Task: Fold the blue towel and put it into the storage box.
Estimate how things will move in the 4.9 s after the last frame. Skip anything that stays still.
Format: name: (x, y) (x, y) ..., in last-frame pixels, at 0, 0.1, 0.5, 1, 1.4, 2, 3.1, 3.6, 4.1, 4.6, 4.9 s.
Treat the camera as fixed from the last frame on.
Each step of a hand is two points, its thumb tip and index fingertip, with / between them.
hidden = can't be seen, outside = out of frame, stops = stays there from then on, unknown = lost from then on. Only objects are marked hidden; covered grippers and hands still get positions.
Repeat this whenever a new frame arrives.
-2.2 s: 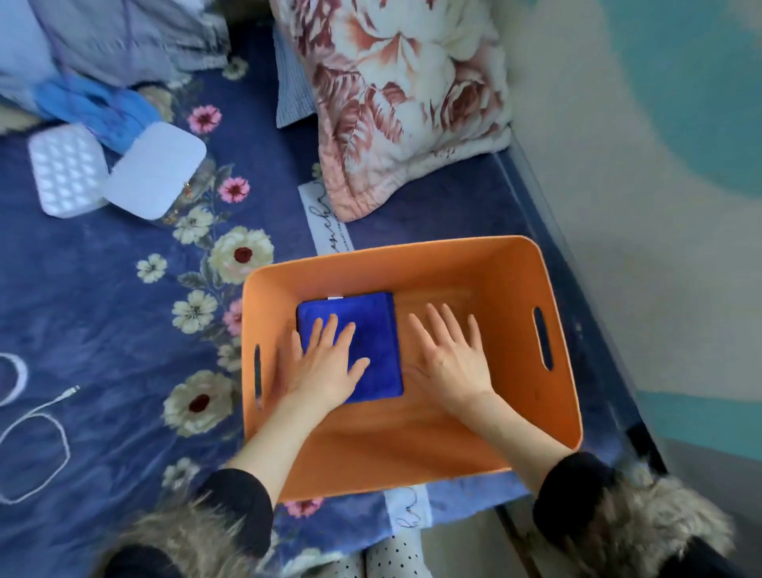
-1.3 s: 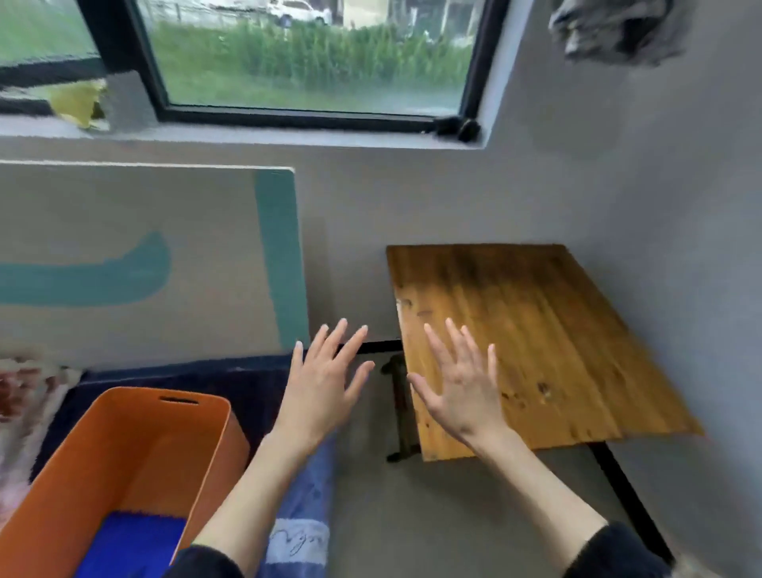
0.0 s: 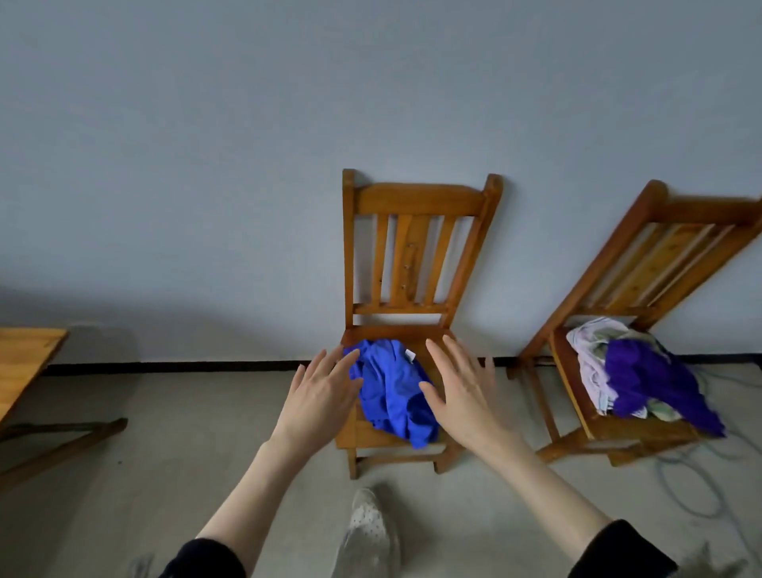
blue towel with white tag: (396, 389) (396, 389) (396, 389) (398, 380) (409, 376) (407, 310) (463, 273) (459, 275) (397, 269) (155, 335) outside
left hand: (359, 377)/(356, 342) (364, 377)/(363, 348) (388, 395)/(391, 380) (413, 406)/(399, 395) (388, 357)/(386, 353) (401, 286)/(396, 284) (480, 213)/(480, 217) (444, 230)/(443, 229) (331, 220)/(333, 228) outside outside
right hand: (422, 376)/(429, 336) (429, 374)/(435, 338) (429, 381)/(431, 366) (422, 392)/(418, 389) (409, 335)/(408, 337) (446, 259)/(440, 257) (499, 244)/(493, 234) (494, 202)/(483, 204) (429, 188)/(423, 188) (210, 210)/(211, 222) outside

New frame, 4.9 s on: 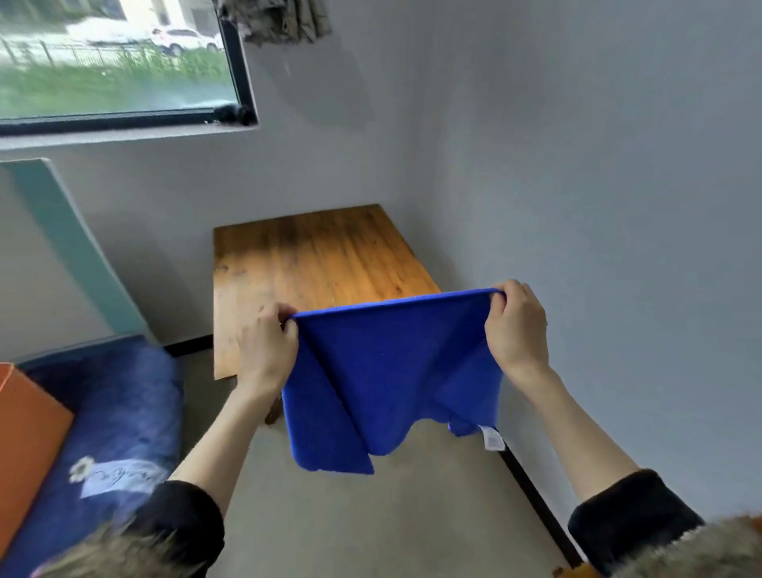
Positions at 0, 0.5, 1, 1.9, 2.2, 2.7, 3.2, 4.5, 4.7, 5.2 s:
blue towel with white tag: (393, 369) (313, 309) (323, 278) (312, 283) (316, 281) (313, 281) (309, 285) (312, 295) stops
left hand: (283, 318)/(293, 311) (228, 272)/(230, 274) (255, 247)/(257, 251) (253, 271)/(252, 268) (248, 274)/(242, 272) (252, 262)/(248, 259) (233, 261)/(229, 261) (241, 274)/(233, 269) (241, 272)/(233, 266) (320, 274)/(319, 271)
right hand: (504, 293)/(491, 293) (397, 242)/(393, 246) (368, 222)/(366, 226) (320, 250)/(324, 250) (290, 277)/(293, 265) (292, 279)/(296, 271) (292, 279)/(297, 271) (292, 278)/(296, 271) (291, 277)/(296, 270) (355, 269)/(356, 266)

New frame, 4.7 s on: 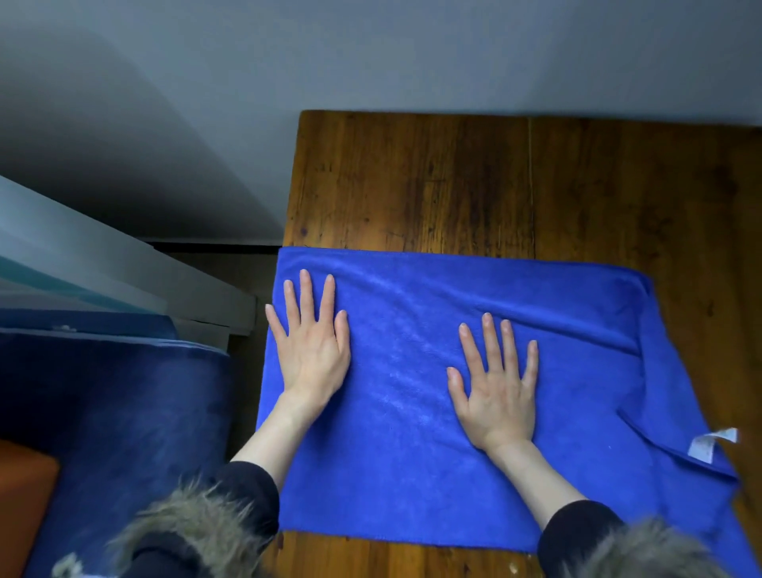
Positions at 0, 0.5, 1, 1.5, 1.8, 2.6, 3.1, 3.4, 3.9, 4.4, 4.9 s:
blue towel with white tag: (482, 405) (482, 405) (493, 397) (500, 400) (526, 400) (592, 371) (619, 363) (661, 429) outside outside outside
left hand: (340, 311)/(326, 276) (532, 396)/(525, 359) (581, 401)/(572, 359) (584, 399)/(571, 357) (588, 399)/(572, 358) outside outside outside outside outside (570, 384)/(590, 392)
right hand: (454, 368)/(468, 328) (643, 443)/(643, 409) outside (704, 437)/(710, 400) outside outside outside outside outside outside outside

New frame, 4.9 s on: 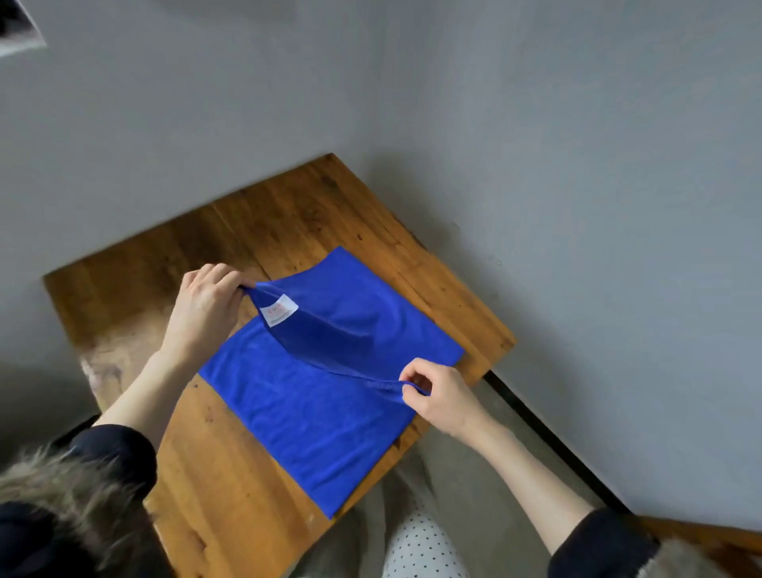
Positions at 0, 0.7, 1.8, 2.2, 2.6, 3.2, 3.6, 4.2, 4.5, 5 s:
blue towel with white tag: (339, 364) (330, 362) (330, 329) (329, 331) (329, 331) (329, 332) (329, 332) (327, 324) (322, 293) (296, 268)
left hand: (236, 291)/(246, 288) (225, 385)/(234, 370) (272, 440)/(268, 412) (262, 436)/(238, 423) (250, 421)/(249, 429) (248, 432)/(246, 443) (259, 424)/(253, 433) (231, 403)/(232, 405) (203, 319)/(201, 322) (116, 212)/(126, 189)
right hand: (404, 387)/(404, 390) (342, 427)/(346, 405) (401, 357)/(407, 338) (423, 385)/(435, 385) (429, 388)/(429, 398) (428, 402)/(429, 405) (421, 397)/(429, 405) (436, 379)/(437, 380) (443, 309)/(446, 307) (432, 204)/(427, 189)

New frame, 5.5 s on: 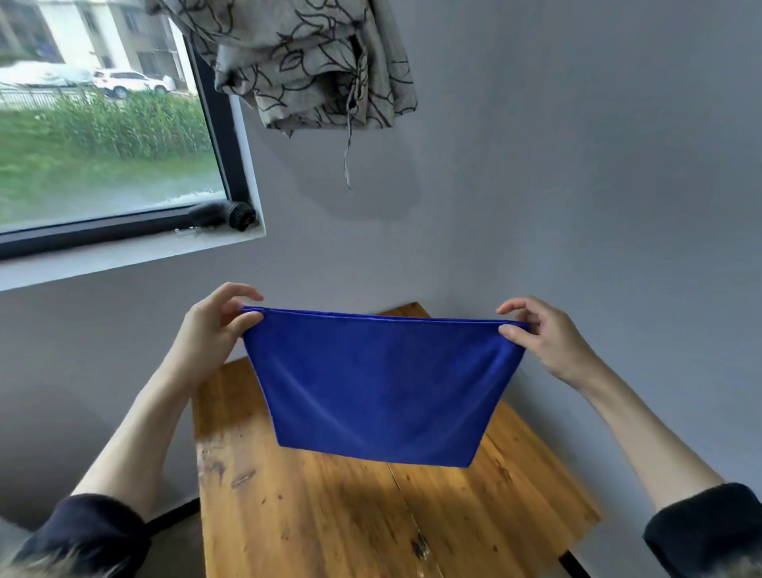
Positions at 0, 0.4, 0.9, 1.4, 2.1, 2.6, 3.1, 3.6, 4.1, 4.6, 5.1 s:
blue towel with white tag: (381, 384) (351, 408) (332, 398) (333, 397) (343, 390) (368, 521) (367, 498) stops
left hand: (258, 311)/(265, 305) (219, 317)/(233, 317) (191, 321)/(201, 311) (197, 325)/(201, 326) (223, 391)/(231, 397) (267, 550)/(271, 558) (274, 468)/(275, 471) (276, 465)/(276, 469) (346, 492)/(342, 470) (319, 523)/(311, 497) (280, 541)/(276, 525)
right hand: (499, 328)/(496, 317) (473, 326)/(454, 331) (454, 323)/(453, 322) (449, 308)/(449, 320) (443, 345)/(443, 350) (460, 488)/(463, 498) (439, 438)/(435, 439) (430, 435)/(429, 436) (372, 488)/(370, 464) (413, 479)/(412, 451) (404, 515)/(403, 484)

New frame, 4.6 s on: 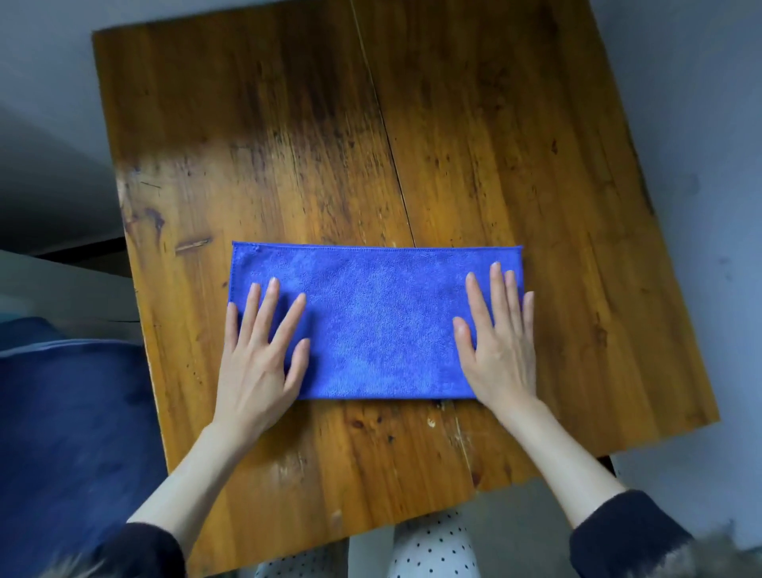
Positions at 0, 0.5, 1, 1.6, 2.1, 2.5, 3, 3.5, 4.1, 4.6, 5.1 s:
blue towel with white tag: (377, 323) (377, 323) (382, 325) (351, 276) (407, 273) (425, 273) (420, 271) (430, 273) stops
left hand: (302, 338)/(298, 297) (244, 347)/(240, 323) (250, 342)/(239, 350) (221, 276)/(220, 275) (388, 243)/(375, 222) (483, 300)/(474, 279) (417, 331)/(406, 288) (440, 336)/(433, 298) (421, 258)/(419, 218) (415, 288)/(413, 249) (377, 267)/(365, 237)
right hand: (460, 317)/(472, 274) (431, 363)/(442, 318) (360, 386)/(375, 332) (330, 329)/(343, 275) (474, 321)/(463, 305) (505, 304)/(484, 304) (475, 267)/(477, 274) (485, 260)/(481, 273) (459, 260)/(467, 217) (455, 295)/(462, 252) (494, 282)/(503, 266)

